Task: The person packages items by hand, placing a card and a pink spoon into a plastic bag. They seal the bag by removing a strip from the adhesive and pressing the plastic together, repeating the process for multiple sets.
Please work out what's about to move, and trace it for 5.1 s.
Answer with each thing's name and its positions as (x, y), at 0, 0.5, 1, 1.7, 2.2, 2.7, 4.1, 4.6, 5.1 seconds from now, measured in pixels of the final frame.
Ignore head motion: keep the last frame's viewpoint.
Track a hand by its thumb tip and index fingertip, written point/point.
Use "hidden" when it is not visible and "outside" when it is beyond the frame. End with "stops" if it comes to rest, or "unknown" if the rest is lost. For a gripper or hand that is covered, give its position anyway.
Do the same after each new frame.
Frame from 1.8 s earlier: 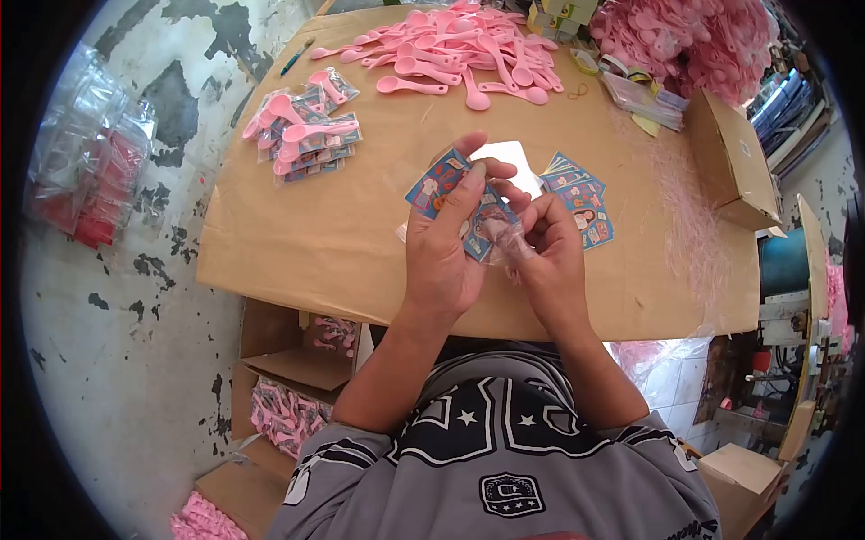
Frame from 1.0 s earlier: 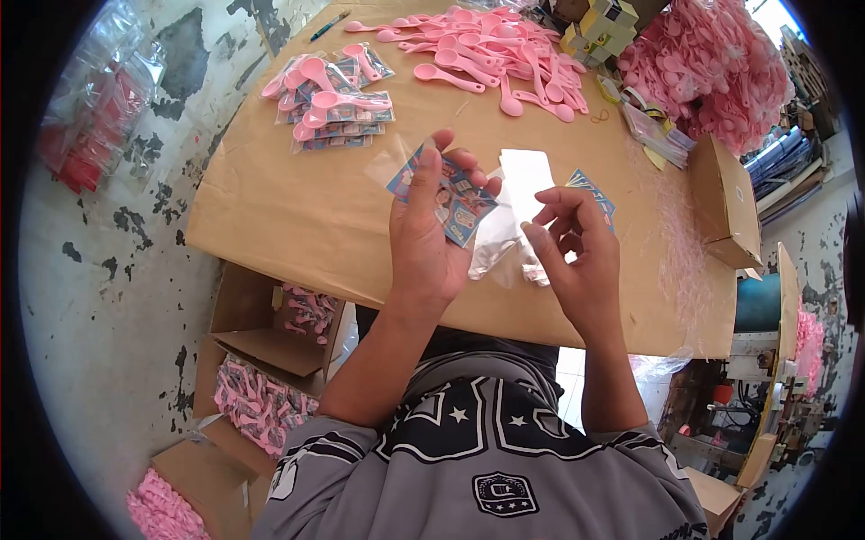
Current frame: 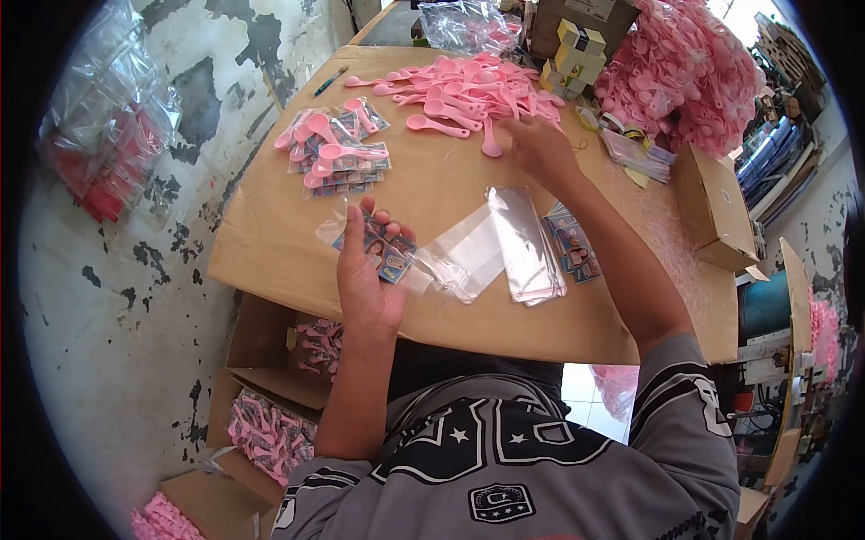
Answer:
blue picture card: (377, 248) (363, 220) (457, 229) (462, 236) (508, 263) (513, 269) (518, 288) (507, 265) (521, 267)
clear plastic bag: (388, 256) (377, 223) (476, 245) (475, 252) (519, 288) (516, 253) (522, 266) (509, 249) (522, 260)
pink plastic spoon: (528, 179) (531, 229) (468, 241) (454, 225) (515, 248) hidden hidden hidden hidden
left hand: (349, 209)/(368, 200) (312, 200)/(337, 175) (421, 196)/(448, 177) (448, 194)/(475, 189) (481, 205)/(509, 209) (522, 246)/(518, 216) (528, 272)/(522, 217) (509, 239)/(509, 220) (504, 243)/(508, 227)
right hand: (514, 139)/(505, 126) (577, 231)/(580, 227) (513, 268)/(519, 264) (540, 298)/(535, 280) (543, 267)/(532, 250) (550, 247)/(567, 206) (548, 220)/(553, 207) (622, 230)/(613, 217) (547, 241)/(541, 233)

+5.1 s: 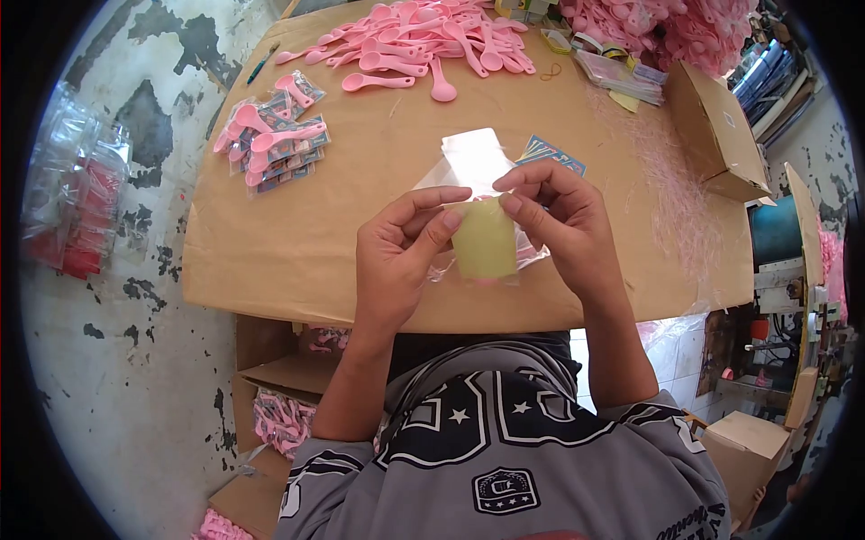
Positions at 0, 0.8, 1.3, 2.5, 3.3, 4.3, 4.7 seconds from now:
blue picture card: (484, 239) (491, 234) (292, 160) (287, 191) stops
clear plastic bag: (484, 229) (491, 234) (292, 160) (287, 191) stops
pink plastic spoon: hidden (495, 204) (292, 158) (280, 190) stops
blue picture card: (568, 202) (568, 202) (568, 202) (624, 163) (420, 231) (499, 207) (496, 215)
clear plastic bag: hidden hidden (409, 222) (395, 184) (352, 143) (431, 159) (441, 187)
left hand: (456, 213)/(461, 190) (479, 243)/(476, 189) (286, 170)/(281, 141) (393, 178)/(384, 169) (340, 140)/(350, 152) (435, 166)/(444, 149) (453, 176)/(461, 157)
right hand: (512, 202)/(504, 192) (525, 218)/(523, 175) (647, 175)/(650, 143) (624, 164)/(622, 170) (440, 242)/(452, 237) (523, 214)/(515, 213) (517, 220)/(509, 210)

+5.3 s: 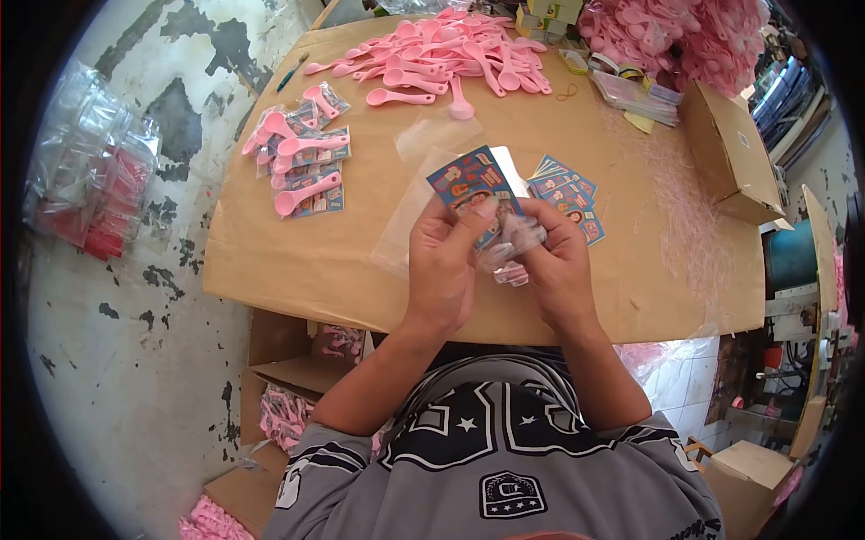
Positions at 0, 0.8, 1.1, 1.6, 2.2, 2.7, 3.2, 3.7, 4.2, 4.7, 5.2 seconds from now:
blue picture card: (477, 197) (424, 210) (364, 213) (347, 241) (349, 237) (355, 238) (342, 223) (362, 199) (429, 224) (452, 238) (487, 272)
clear plastic bag: (466, 192) (434, 220) (376, 221) (360, 253) (364, 249) (371, 250) (359, 233) (382, 206) (446, 240) (470, 274) (490, 246)
pink plastic spoon: hidden hidden hidden hidden hidden (522, 138) (532, 125) (442, 219) (422, 211) (451, 218) (495, 222)
left hand: (480, 202)/(482, 172) (421, 184)/(437, 159) (329, 186)/(347, 172) (317, 212)/(336, 196) (318, 206)/(338, 192) (325, 209)/(346, 195) (299, 200)/(317, 179) (311, 188)/(340, 150) (400, 195)/(437, 169) (449, 193)/(490, 180) (496, 235)/(498, 194)
right hand: (505, 215)/(500, 218) (467, 238)/(485, 210) (468, 219)/(461, 210) (484, 76)/(502, 34) (519, 106)/(523, 86) (543, 128)/(545, 134) (580, 125)/(579, 119) (505, 244)/(507, 237) (479, 265)/(503, 209) (511, 265)/(481, 248) (509, 254)/(521, 188)

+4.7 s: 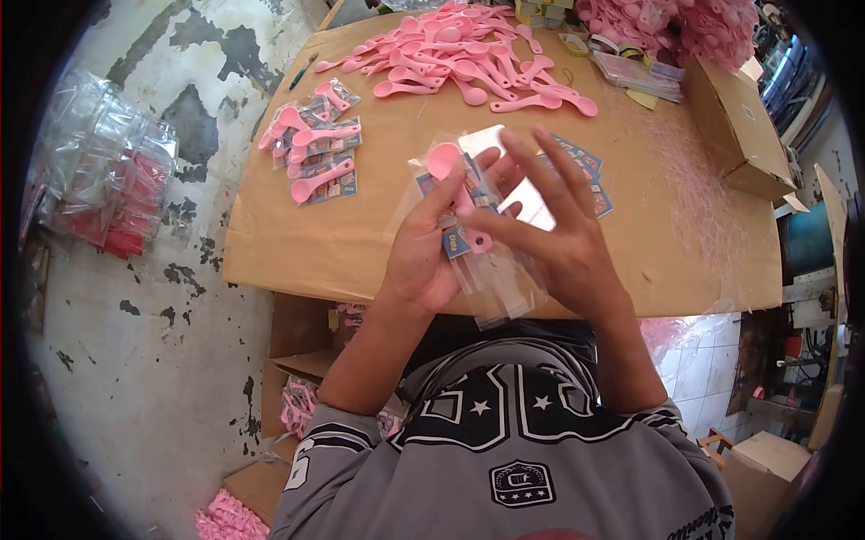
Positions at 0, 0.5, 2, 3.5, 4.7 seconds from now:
blue picture card: (457, 209) (492, 243) (483, 233) (324, 172) (324, 172)
clear plastic bag: (476, 243) (493, 218) (484, 221) (324, 172) (324, 172)
pink plastic spoon: (458, 194) (500, 196) hidden (319, 169) (319, 169)
blue picture card: (595, 196) hidden hidden (581, 191) (506, 185)
clear plastic bag: (427, 170) (427, 170) (427, 170) (427, 170) (443, 178)
left hand: (449, 163)/(490, 152) (495, 199)/(498, 164) (476, 200)/(481, 177) (396, 198)/(380, 185) (448, 174)/(452, 158)
right hand: (512, 229)/(480, 211) (509, 217)/(518, 156) (513, 197)/(508, 183) (577, 186)/(599, 163) (527, 187)/(522, 188)

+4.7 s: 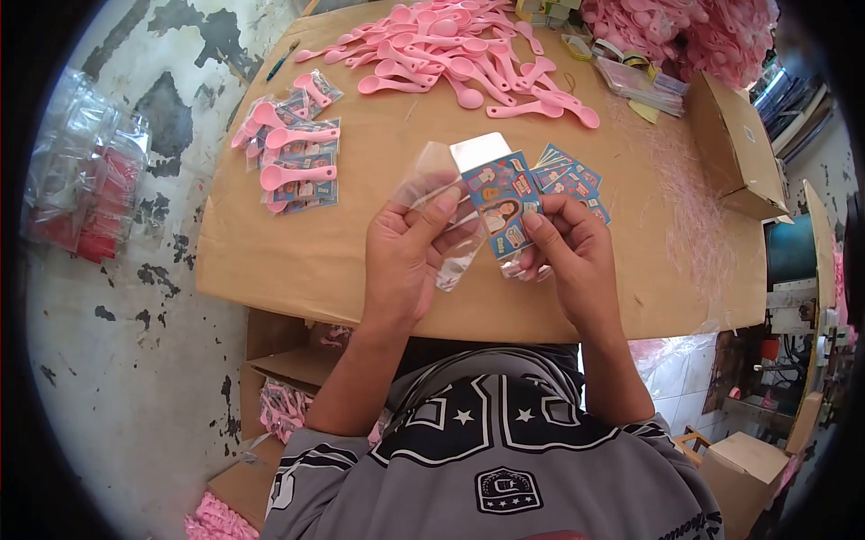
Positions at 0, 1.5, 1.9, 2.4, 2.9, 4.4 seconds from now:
blue picture card: (504, 205) (436, 223) (361, 225) (349, 235) (385, 202) (503, 256)
clear plastic bag: (435, 196) (447, 241) (374, 237) (357, 246) (408, 216) (504, 235)
pink plastic spoon: (572, 107) (572, 107) (572, 107) (531, 155) (470, 228) (512, 208)
left hand: (444, 196)/(448, 176) (418, 192)/(426, 154) (319, 192)/(339, 173) (300, 212)/(318, 189) (336, 180)/(364, 149) (497, 226)/(506, 187)
right hand: (531, 215)/(524, 213) (472, 238)/(494, 225) (552, 138)/(547, 120) (557, 90)/(548, 66) (532, 244)/(535, 234) (519, 245)/(532, 180)

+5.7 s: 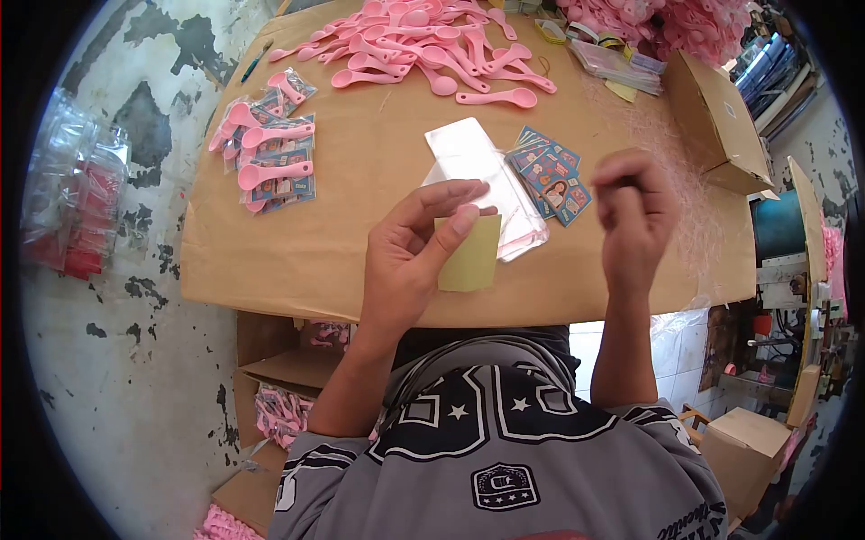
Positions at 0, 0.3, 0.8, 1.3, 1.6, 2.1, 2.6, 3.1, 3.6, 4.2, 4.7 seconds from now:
blue picture card: (468, 252) (473, 241) (481, 259) (486, 253) (460, 223) (259, 180) stops
clear plastic bag: (468, 229) (474, 230) (479, 249) (486, 249) (464, 223) (259, 180) stops
pink plastic spoon: hidden (471, 200) (479, 217) (484, 214) (457, 219) (252, 178) stops
blue picture card: (562, 193) (562, 193) (562, 193) (562, 193) (562, 193) (562, 193) (571, 169) (581, 163) (429, 227) (463, 207) (459, 217)
clear plastic bag: (420, 226) (420, 226) (420, 226) (420, 226) (420, 226) (420, 226) (417, 180) (422, 193) (410, 203) (392, 186) (381, 190)
left hand: (469, 216)/(474, 186) (462, 216)/(468, 184) (444, 227)/(458, 209) (472, 241)/(465, 204) (435, 242)/(441, 208) (387, 217)/(374, 192) (405, 204)/(389, 200) (399, 199)/(396, 201) (381, 191)/(393, 193) (387, 184)/(394, 158) (400, 188)/(406, 160)
right hand: (611, 181)/(601, 172) (510, 209)/(500, 187) (510, 217)/(497, 210) (509, 228)/(509, 210) (524, 205)/(535, 178) (564, 191)/(586, 167) (579, 179)/(587, 183) (592, 165)/(590, 163) (459, 229)/(460, 230) (479, 215)/(473, 215) (486, 219)/(481, 220)

